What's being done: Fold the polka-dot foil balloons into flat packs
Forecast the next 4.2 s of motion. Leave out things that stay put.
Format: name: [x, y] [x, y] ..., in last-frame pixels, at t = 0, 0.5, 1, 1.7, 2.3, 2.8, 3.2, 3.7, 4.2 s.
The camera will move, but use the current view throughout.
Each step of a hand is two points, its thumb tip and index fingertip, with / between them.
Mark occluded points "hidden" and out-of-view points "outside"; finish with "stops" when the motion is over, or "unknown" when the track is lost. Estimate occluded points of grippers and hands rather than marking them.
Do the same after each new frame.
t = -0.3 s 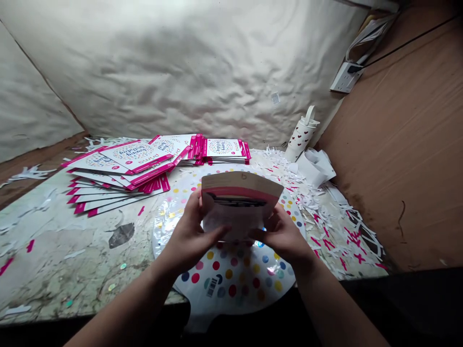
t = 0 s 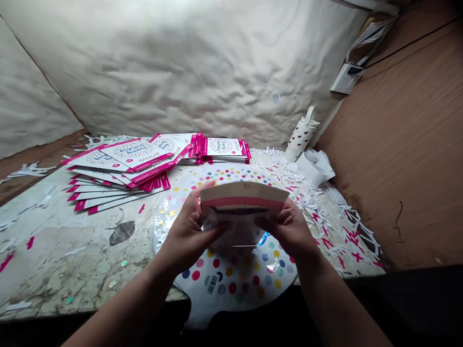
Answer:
white and pink packaging sleeve: [241, 214] [247, 267] [252, 268] [239, 221] [231, 235] [234, 224] [228, 225] [235, 231] [281, 216]
left hand: [229, 226]/[222, 197] [233, 246]/[230, 255] [238, 252]/[236, 277] [230, 245]/[226, 234] [221, 281]/[220, 280] [215, 259]/[219, 263] [218, 246]/[217, 248] [213, 240]/[214, 250] [239, 242]/[253, 218]
right hand: [258, 224]/[260, 203] [244, 238]/[238, 242] [244, 247]/[238, 249] [256, 253]/[245, 227] [247, 278]/[244, 278] [247, 259]/[234, 245] [235, 262]/[227, 252] [239, 253]/[230, 255] [291, 230]/[288, 217]

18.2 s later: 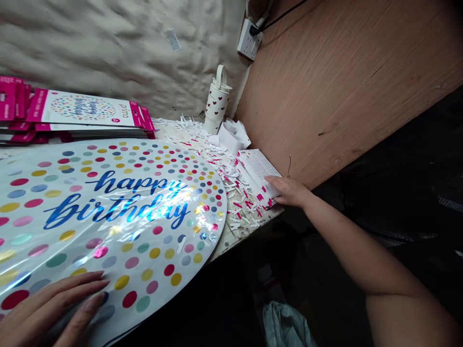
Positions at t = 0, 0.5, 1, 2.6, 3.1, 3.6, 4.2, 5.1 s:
stack of white and pink sleeves: hidden [260, 171] [217, 188] hidden hidden hidden hidden hidden
round polka-dot birthday foil balloon: [116, 207] [116, 207] [116, 207] [116, 207] [116, 207] [130, 231] [124, 227] [121, 228]
right hand: [277, 199]/[264, 181] [271, 179]/[261, 167] [261, 197]/[256, 183] unknown

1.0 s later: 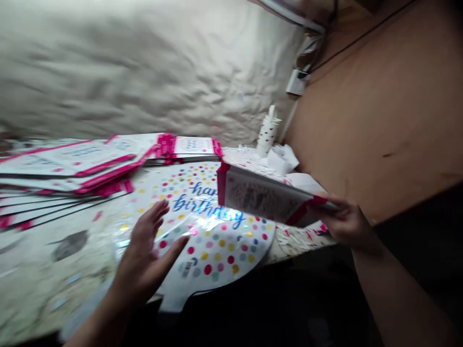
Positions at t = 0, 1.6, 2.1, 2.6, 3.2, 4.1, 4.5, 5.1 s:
stack of white and pink sleeves: [271, 196] outside outside stops
round polka-dot birthday foil balloon: [203, 217] [203, 217] [203, 217] [208, 222] [206, 217] [202, 219] [204, 220] [207, 197]
left hand: [186, 238]/[168, 204] outside [164, 327]/[171, 300] [191, 309]/[192, 305] [190, 275]/[195, 276] [157, 267]/[176, 257] [145, 266]/[169, 242] [143, 200]/[140, 198]

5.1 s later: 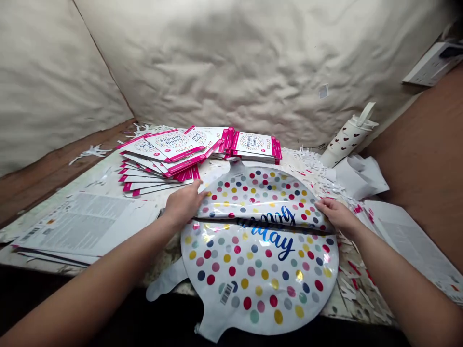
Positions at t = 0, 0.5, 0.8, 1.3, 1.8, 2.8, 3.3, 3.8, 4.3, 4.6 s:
round polka-dot birthday foil balloon: [260, 200] [254, 198] [253, 199] [243, 199] [222, 204] [269, 206] [245, 244] [248, 246] [246, 248] [246, 249]
left hand: [211, 196]/[208, 190] [222, 239]/[223, 216] [222, 237]/[222, 214] [269, 249]/[258, 215] [244, 262]/[247, 248] [203, 218]/[203, 210] [227, 189]/[220, 186] [226, 186]/[224, 181] [226, 189]/[226, 175] [266, 239]/[279, 228]
right hand: [313, 204]/[320, 212] [265, 198]/[273, 186] [293, 232]/[301, 215] [309, 201]/[324, 188] [212, 231]/[195, 209] [296, 246]/[284, 234] [276, 279]/[261, 270] [278, 278]/[262, 268] [279, 273]/[264, 267] [283, 269]/[269, 265]

